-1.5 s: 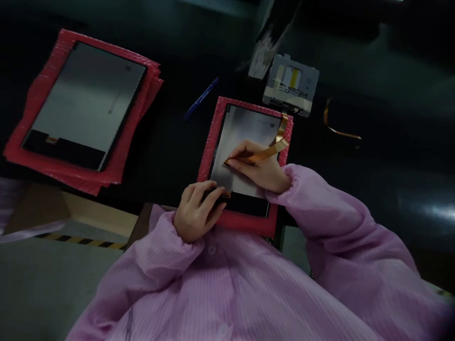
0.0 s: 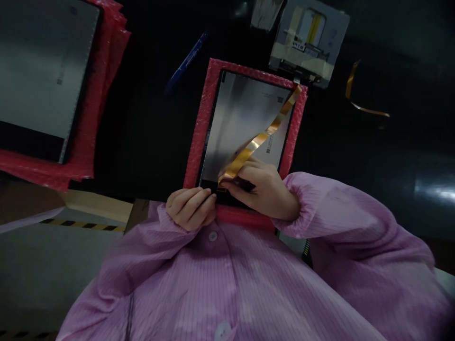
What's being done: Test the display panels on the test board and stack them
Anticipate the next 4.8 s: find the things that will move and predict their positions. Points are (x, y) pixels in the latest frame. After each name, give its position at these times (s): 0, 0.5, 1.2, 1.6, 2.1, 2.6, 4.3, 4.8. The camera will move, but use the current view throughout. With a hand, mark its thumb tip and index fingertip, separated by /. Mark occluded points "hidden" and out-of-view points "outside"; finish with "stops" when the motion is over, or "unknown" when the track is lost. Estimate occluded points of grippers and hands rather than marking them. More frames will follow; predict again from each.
long gold flex cable: (262, 138) (262, 138) (259, 136) (266, 132) (246, 144) (252, 141) stops
right hand: (225, 181)/(221, 181) (224, 184)/(225, 189) (224, 184)/(218, 191) (221, 184)/(216, 188) (217, 188)/(212, 183) (232, 187)/(228, 175) unknown

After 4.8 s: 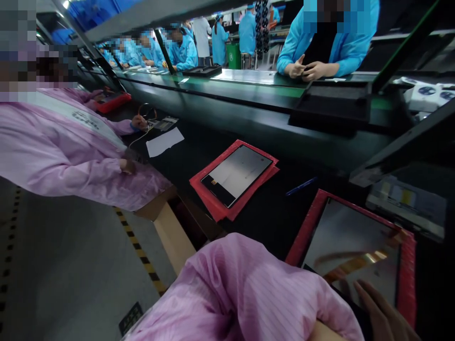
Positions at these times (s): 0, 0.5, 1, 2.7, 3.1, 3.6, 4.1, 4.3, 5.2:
display panel with black bezel: (350, 262) (350, 262) (350, 262) (406, 281) (386, 275) (359, 272) (372, 283) (375, 286) (393, 298)

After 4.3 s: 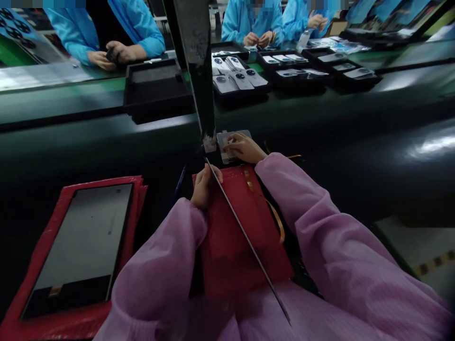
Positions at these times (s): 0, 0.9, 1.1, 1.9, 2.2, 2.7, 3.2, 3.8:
display panel with black bezel: (243, 232) (250, 231) (252, 229) (252, 229) (251, 228) (245, 221) (262, 216) (254, 199)
left hand: (206, 163)/(220, 179) (207, 164)/(221, 177) (206, 164)/(220, 176) (207, 163)/(220, 176) (207, 163)/(220, 176) (209, 160)/(218, 174) (194, 172)/(203, 179) (191, 183)/(205, 176)
right hand: (231, 149)/(223, 150) (231, 150)/(223, 150) (231, 150)/(223, 151) (231, 150)/(223, 152) (246, 135)/(237, 131) (308, 289)/(316, 243) (366, 280)/(350, 218) (311, 213)/(317, 179)

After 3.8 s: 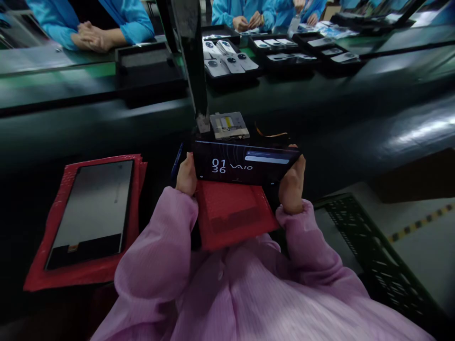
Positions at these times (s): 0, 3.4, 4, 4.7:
display panel with black bezel: (244, 164) (240, 165) (223, 160) (187, 143)
left hand: (189, 152)/(201, 148) (189, 151)/(200, 161) (168, 143)/(179, 153) (142, 151)/(174, 138)

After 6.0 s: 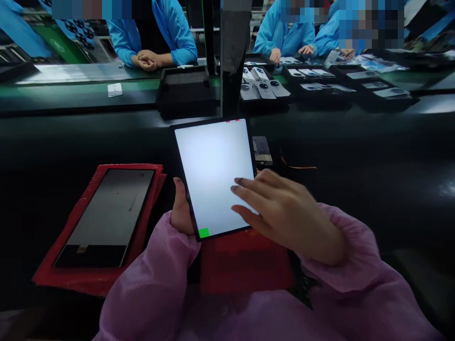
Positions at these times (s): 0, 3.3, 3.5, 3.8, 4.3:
clear protective film: hidden (221, 196) (211, 185) (215, 168) (227, 159)
right hand: (238, 205)/(235, 192) (276, 208)/(268, 205) (261, 200)/(260, 207) (236, 192)/(241, 200) (219, 166)/(222, 180)

